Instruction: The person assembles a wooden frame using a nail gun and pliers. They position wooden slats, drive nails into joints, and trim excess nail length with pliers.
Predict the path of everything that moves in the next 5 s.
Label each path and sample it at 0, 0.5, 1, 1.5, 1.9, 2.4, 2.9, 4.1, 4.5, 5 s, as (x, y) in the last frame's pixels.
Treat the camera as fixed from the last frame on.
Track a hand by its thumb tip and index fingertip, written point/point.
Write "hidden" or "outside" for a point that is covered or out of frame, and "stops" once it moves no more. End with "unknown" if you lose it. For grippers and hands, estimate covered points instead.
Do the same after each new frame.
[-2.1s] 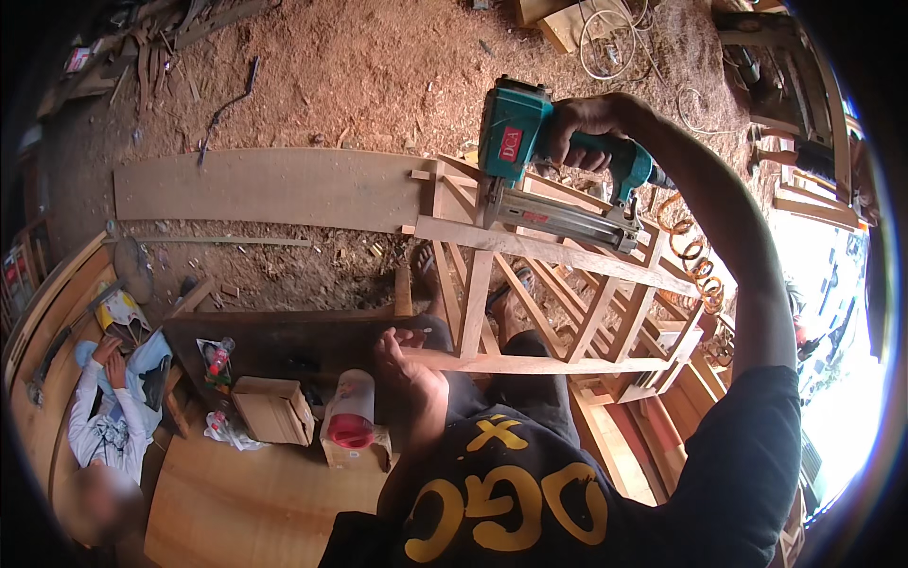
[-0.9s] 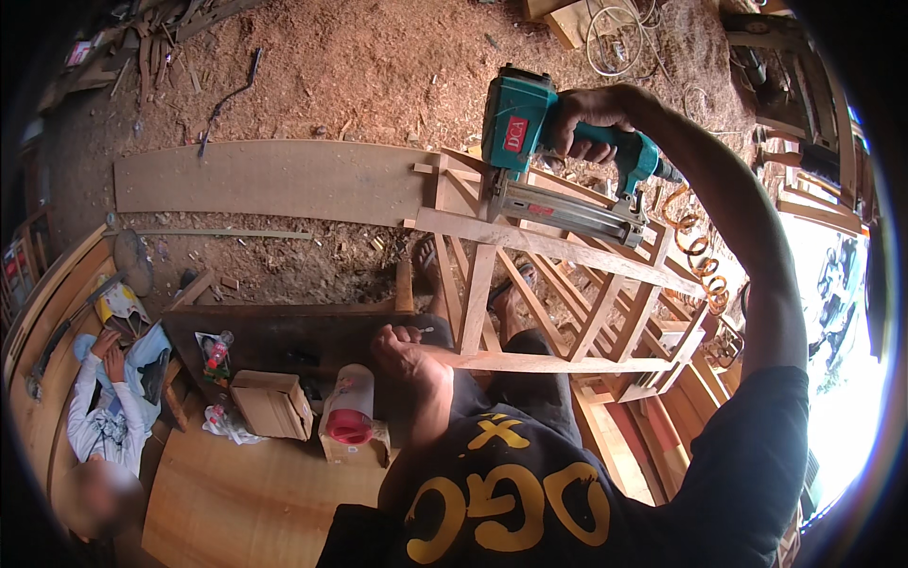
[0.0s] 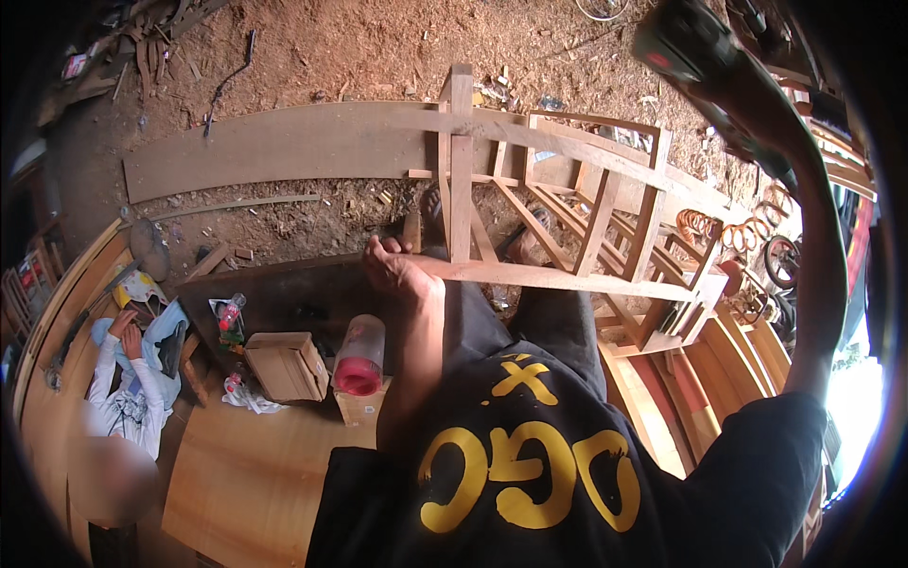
teal pneumatic nail gun: (702, 71) (740, 349) (667, 394) (638, 379) (633, 373) (682, 341) (680, 326) stops
wooden slat frame: (567, 213) (553, 224) (582, 231) (579, 223) (597, 246) (580, 229) (584, 260) (564, 194) (561, 179) (558, 178)
left hand: (371, 240)/(375, 236) (384, 258)/(393, 224) (440, 241)/(434, 246) (448, 230)/(432, 220) (466, 272)/(447, 264) (618, 236)/(641, 214) (622, 266)/(631, 269) (617, 265)/(615, 249) stops
right hand: (692, 83)/(699, 83) (727, 331)/(724, 332) (665, 391)/(657, 391) (629, 378)/(631, 379) (619, 380)/(633, 370) (671, 345)/(675, 342) (673, 329)/(678, 326) (672, 333)/(673, 325) (668, 338)/(673, 338) (667, 336)/(671, 333)

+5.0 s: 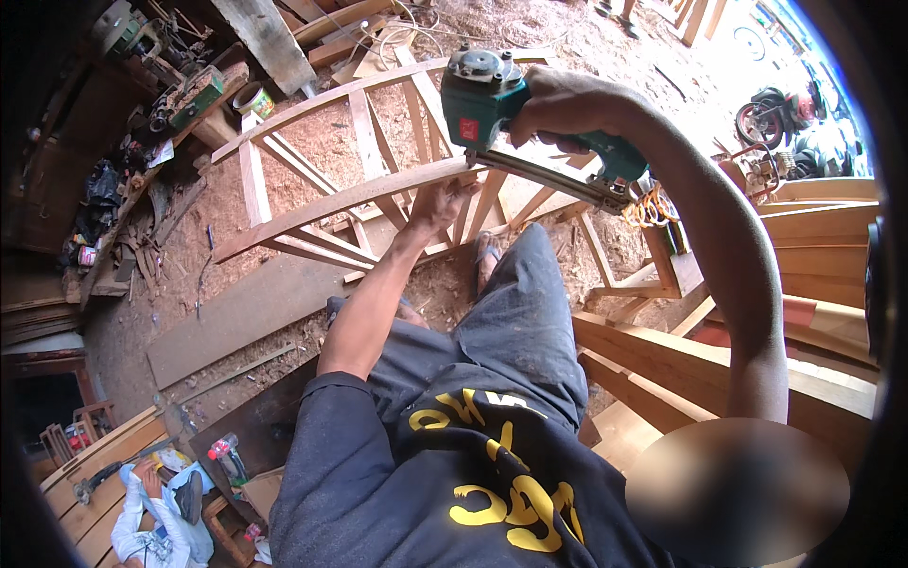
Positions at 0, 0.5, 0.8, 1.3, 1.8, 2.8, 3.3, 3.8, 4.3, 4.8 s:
teal pneumatic nail gun: (516, 121) (514, 116) (507, 122) (512, 124) (525, 130) (623, 321) (613, 331) (581, 334) (548, 305) (531, 265)
wooden slat frame: (386, 168) (387, 165) (389, 164) (390, 164) (394, 164) (432, 160) (407, 169) stops
left hand: (481, 184)/(475, 177) (481, 185)/(476, 177) (483, 185)/(477, 175) (485, 187)/(476, 166) (479, 186)/(473, 173) (485, 177)/(472, 180) (451, 196)/(448, 186) (452, 331)/(449, 327) (439, 334)/(436, 329) (443, 347)/(438, 340)
right hand: (519, 138)/(534, 139) (519, 137)/(541, 137) (517, 144)/(537, 145) (518, 147)/(535, 144) (527, 156)/(543, 155) (610, 334)/(613, 331) (603, 342)/(612, 325) (582, 355)/(589, 326) (533, 308)/(539, 298) (515, 305)/(521, 299)

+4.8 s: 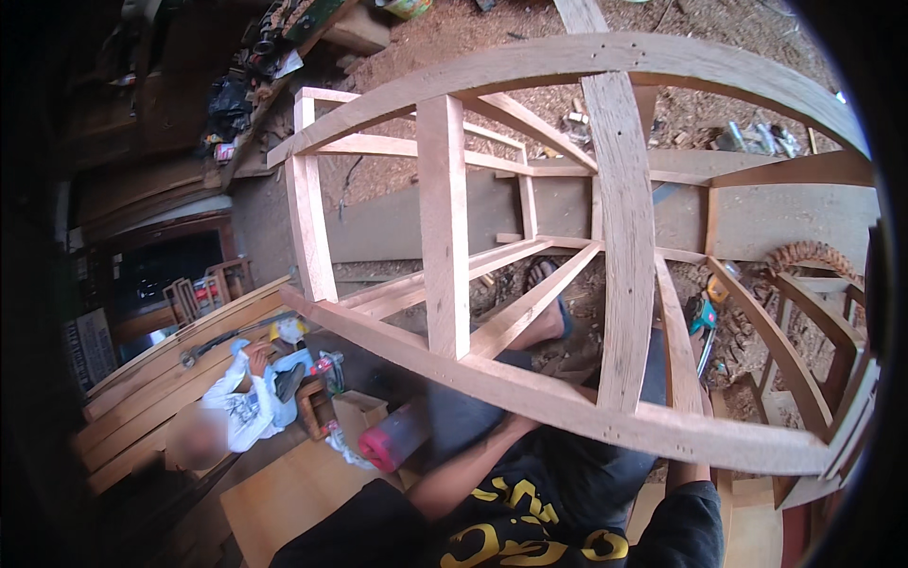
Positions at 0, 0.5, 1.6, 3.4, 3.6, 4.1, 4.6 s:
wooden slat frame: (546, 248) (546, 248) (470, 212) (525, 154) (534, 178) (542, 187) (518, 211)
left hand: (554, 395)/(555, 382) (566, 385)/(573, 374) (545, 356)/(547, 337) (384, 243)/(385, 254) (408, 254)/(410, 268) (436, 256)/(437, 261) (320, 336)/(297, 328)
right hand: (666, 348)/(676, 341) (682, 332)/(689, 324) (714, 364)/(715, 269) (557, 431)/(501, 407) (697, 419)/(679, 421) (680, 330)/(676, 326) (663, 336)/(670, 333)

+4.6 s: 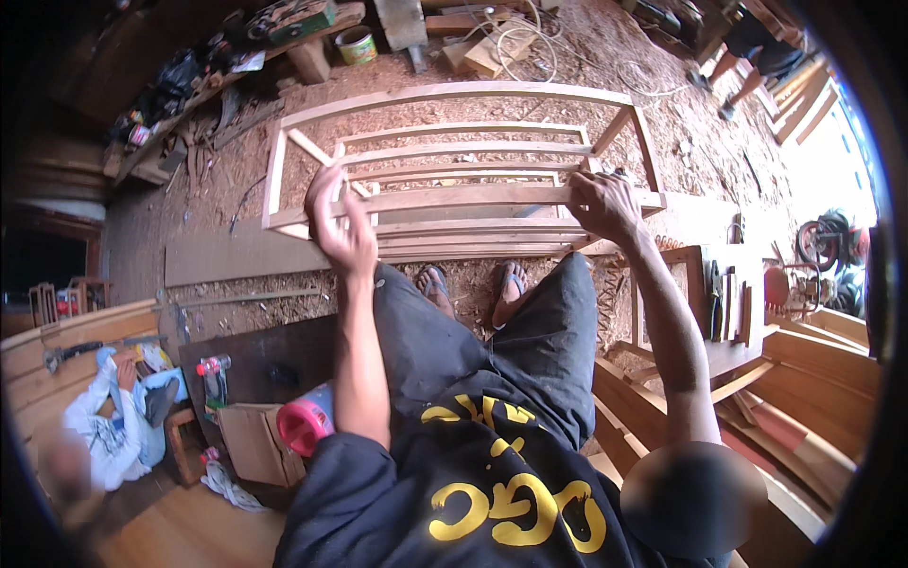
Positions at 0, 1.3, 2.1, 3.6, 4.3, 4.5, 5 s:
wooden slat frame: (465, 173) (501, 173) (570, 81) (499, 161) (517, 169) (516, 166) (550, 178)
left hand: (349, 193)/(340, 174) (525, 208)/(504, 195) (377, 135)/(366, 155) (334, 145)/(328, 140) (360, 129)/(355, 134) (357, 126)/(356, 137) (439, 121)/(428, 103)
right hand: (577, 199)/(581, 194) (588, 236)/(590, 228) (683, 132)/(683, 126) (565, 156)/(577, 126) (601, 189)/(604, 176) (600, 192)/(604, 175) (623, 324)/(626, 321)

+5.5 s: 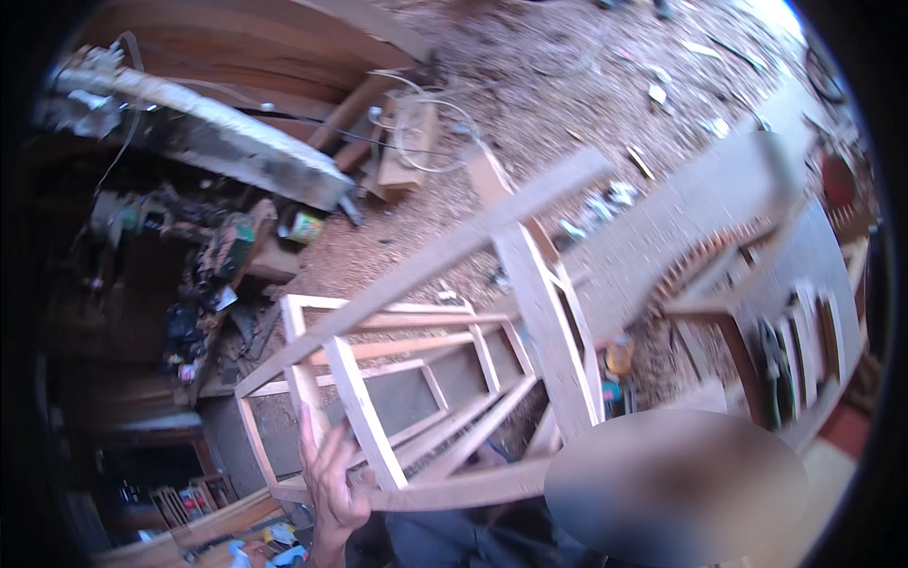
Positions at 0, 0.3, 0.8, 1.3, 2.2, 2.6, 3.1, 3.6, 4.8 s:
teal pneumatic nail gun: (614, 393) (625, 392) (653, 395) (776, 497) (320, 290) (345, 279) (354, 269) (330, 261) (709, 559)
wooden slat frame: (433, 355) (427, 349) (416, 383) (386, 433) (376, 420) (377, 421) (375, 422) (376, 423) (342, 458)
left hand: (374, 469)/(356, 428) (373, 466)/(364, 442) (377, 464)/(364, 435) (359, 415)/(324, 384) (370, 399)/(344, 374) (370, 399)/(343, 376) (369, 400)/(348, 383) (368, 398)/(348, 383) (318, 431)/(313, 418)
right hand: (603, 409)/(612, 410) (605, 408)/(616, 412) (641, 396)/(649, 402) (731, 559)/(733, 551) (258, 377)/(286, 350) (281, 364)/(310, 331) (289, 355)/(322, 317) (269, 351)/(296, 319) outside

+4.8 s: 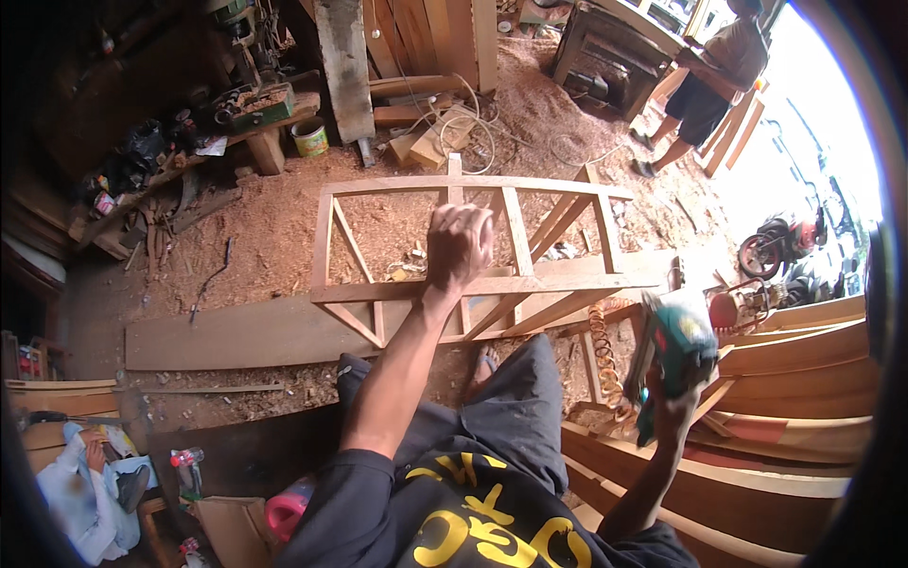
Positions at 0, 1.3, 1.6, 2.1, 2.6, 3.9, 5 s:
teal pneumatic nail gun: (672, 348) (534, 181) (508, 160) (505, 165) (540, 194) (571, 408) (522, 269)
wooden slat frame: (475, 256) (452, 267) (446, 262) (443, 263) (442, 263) (467, 273) (461, 284)
left hand: (488, 224)/(487, 216) (462, 262)/(443, 228) (464, 260)/(442, 231) (464, 262)/(439, 231) (462, 263)/(436, 231) (398, 258)/(402, 255) (449, 325)/(436, 309)
right hand: (649, 373)/(667, 354) (521, 195)/(532, 195) (496, 165)/(509, 169) (493, 169)/(508, 169) (530, 215)/(545, 207) (553, 442)/(558, 431) (519, 295)/(536, 276)

